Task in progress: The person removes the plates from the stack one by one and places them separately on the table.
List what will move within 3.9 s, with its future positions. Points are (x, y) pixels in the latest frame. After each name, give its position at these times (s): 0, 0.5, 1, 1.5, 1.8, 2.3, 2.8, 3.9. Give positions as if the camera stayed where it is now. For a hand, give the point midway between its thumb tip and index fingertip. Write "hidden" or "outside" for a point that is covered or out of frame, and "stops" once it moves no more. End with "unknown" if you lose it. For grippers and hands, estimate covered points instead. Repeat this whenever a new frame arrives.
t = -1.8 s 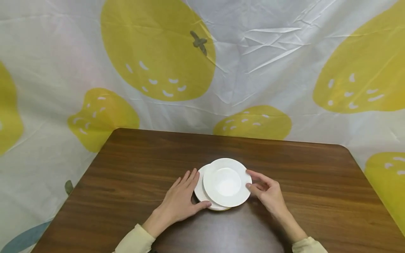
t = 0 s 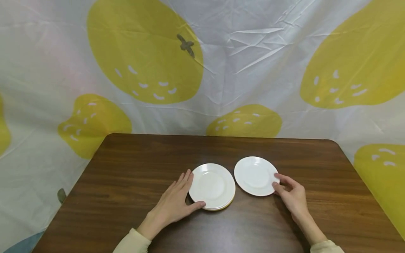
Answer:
white plate: (212, 186) (212, 186) (212, 186) (212, 186) (212, 186) (214, 185) (214, 183) (243, 173)
right hand: (272, 175) (272, 175) (255, 171) (242, 176) (235, 179) (235, 178) (233, 176) (262, 172)

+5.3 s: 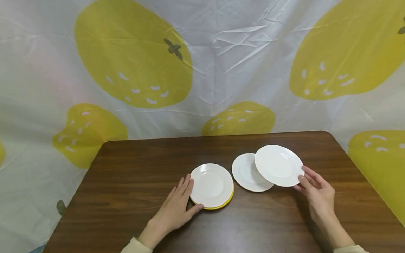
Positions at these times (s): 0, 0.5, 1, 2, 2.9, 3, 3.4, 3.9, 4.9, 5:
white plate: (280, 166) (293, 167) (300, 169) (303, 172) stops
right hand: (295, 167) (308, 170) (315, 173) (321, 175) (289, 166) (284, 166) (264, 169) (239, 175) (235, 176) (236, 176)

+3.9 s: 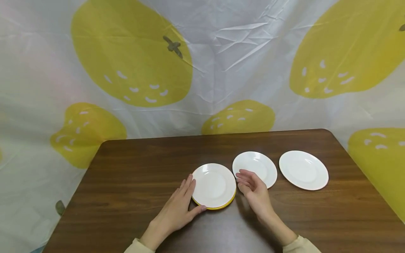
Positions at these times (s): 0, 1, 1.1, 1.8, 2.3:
white plate: (213, 186) (217, 184) (218, 185) (237, 181) (256, 185)
right hand: (239, 174) (235, 175) (236, 175) (256, 176) (274, 181)

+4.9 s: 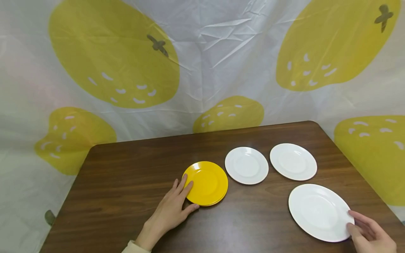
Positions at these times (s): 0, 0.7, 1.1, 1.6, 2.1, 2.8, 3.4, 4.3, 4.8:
yellow plate: (205, 183) (205, 183) (205, 183) (205, 183) (205, 183) (205, 183) (204, 183) (192, 180) (173, 182)
right hand: (342, 211) (336, 198) (310, 183) (282, 175) (252, 175) (228, 183) (225, 181) stops

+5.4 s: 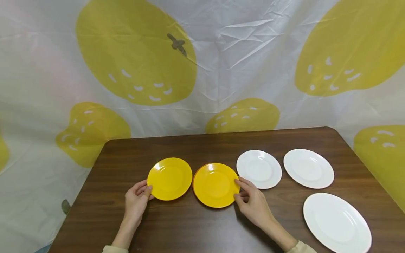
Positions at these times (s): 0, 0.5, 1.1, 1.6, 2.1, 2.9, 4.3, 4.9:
yellow plate: (216, 185) (216, 185) (216, 185) (216, 185) (216, 185) (216, 184) (205, 179) (191, 175)
left hand: (157, 180) (155, 181) (158, 179) (191, 179) (200, 178) (197, 175) (187, 174) (174, 174)

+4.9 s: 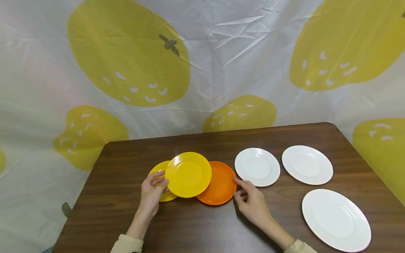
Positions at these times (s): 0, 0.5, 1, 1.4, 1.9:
yellow plate: (188, 174) (173, 172) (154, 173) (140, 174) hidden
left hand: (172, 174) (158, 174) (141, 178) (128, 181) unknown

